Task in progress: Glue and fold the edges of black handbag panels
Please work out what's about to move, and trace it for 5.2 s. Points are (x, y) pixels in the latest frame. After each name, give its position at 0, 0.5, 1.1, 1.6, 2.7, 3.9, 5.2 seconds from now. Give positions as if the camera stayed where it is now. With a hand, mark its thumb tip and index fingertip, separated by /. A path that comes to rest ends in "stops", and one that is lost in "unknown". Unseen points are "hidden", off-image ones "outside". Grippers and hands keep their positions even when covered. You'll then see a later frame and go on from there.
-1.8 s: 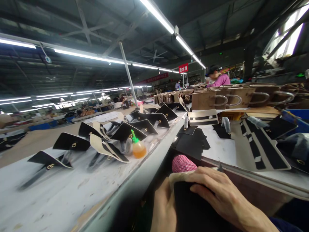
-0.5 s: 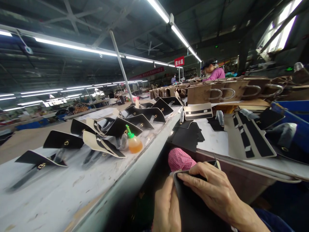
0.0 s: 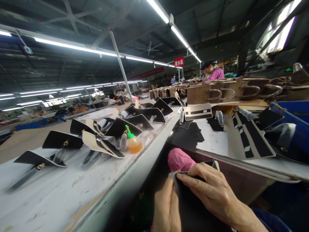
black handbag panel with wrapped handle: (197, 206) (197, 206) (191, 198) (195, 198) (191, 186) (194, 188) (190, 184)
right hand: (189, 178)/(180, 176) (187, 180)/(177, 176) (188, 175)/(187, 167) (188, 170)/(190, 172) (195, 160)/(195, 161) (190, 159)/(186, 159) (189, 164)/(190, 168)

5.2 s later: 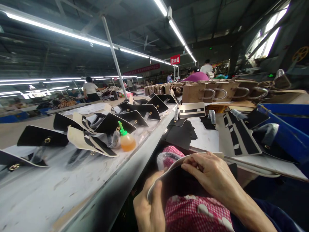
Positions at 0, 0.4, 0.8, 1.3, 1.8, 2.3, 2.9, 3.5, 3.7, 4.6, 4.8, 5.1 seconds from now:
black handbag panel with wrapped handle: (186, 184) (191, 189) (196, 189) (189, 184) (183, 179) (185, 181) (182, 189) (167, 171) (166, 172) (193, 190) (194, 188) (199, 189)
left hand: (157, 178)/(164, 173) (163, 184)/(170, 178) (171, 192)/(176, 180) (156, 164)/(161, 163) (150, 173)/(156, 170) (158, 180)/(163, 175) (155, 169)/(156, 159) (148, 166)/(146, 159) (148, 168)/(149, 163) (160, 184)/(170, 177) (161, 180)/(167, 187) (166, 174)/(168, 160)
right hand: (184, 162)/(186, 167) (186, 160)/(184, 161) (185, 160)/(178, 164) (177, 156)/(181, 162) (178, 153)/(180, 158) (177, 154)/(180, 153) (163, 165)/(162, 170) (187, 154)/(191, 138) (194, 160)/(197, 164) (210, 149)/(215, 159) unknown

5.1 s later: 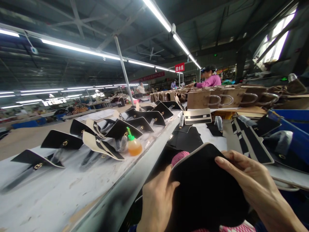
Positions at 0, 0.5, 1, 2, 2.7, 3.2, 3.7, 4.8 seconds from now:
black handbag panel with wrapped handle: (203, 193) (202, 195) (207, 194) (200, 193) (204, 201) (207, 199) (162, 183) (184, 192)
left hand: (171, 178)/(173, 165) (174, 188)/(175, 200) (179, 178)/(185, 172) (181, 174)/(185, 185) (183, 183)/(190, 193) (186, 167)/(193, 174) (150, 135)/(158, 154) (155, 168)/(156, 172)
right hand: (214, 155)/(219, 166) (215, 159)/(218, 166) (214, 158)/(220, 169) (207, 169)/(213, 175) (210, 169)/(221, 181) (209, 166)/(208, 180) (178, 175)/(173, 170) (192, 163)/(201, 167)

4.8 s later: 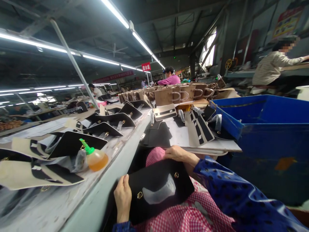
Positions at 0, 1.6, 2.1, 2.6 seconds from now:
black handbag panel with wrapped handle: (157, 188) (157, 190) (153, 188) (151, 184)
left hand: (127, 176)/(129, 179) (126, 178)/(129, 180) (120, 178)/(122, 179) (114, 178)/(117, 178)
right hand: (161, 158)/(169, 159) (162, 166)/(168, 165) (169, 147)/(170, 158) (171, 157)/(167, 159)

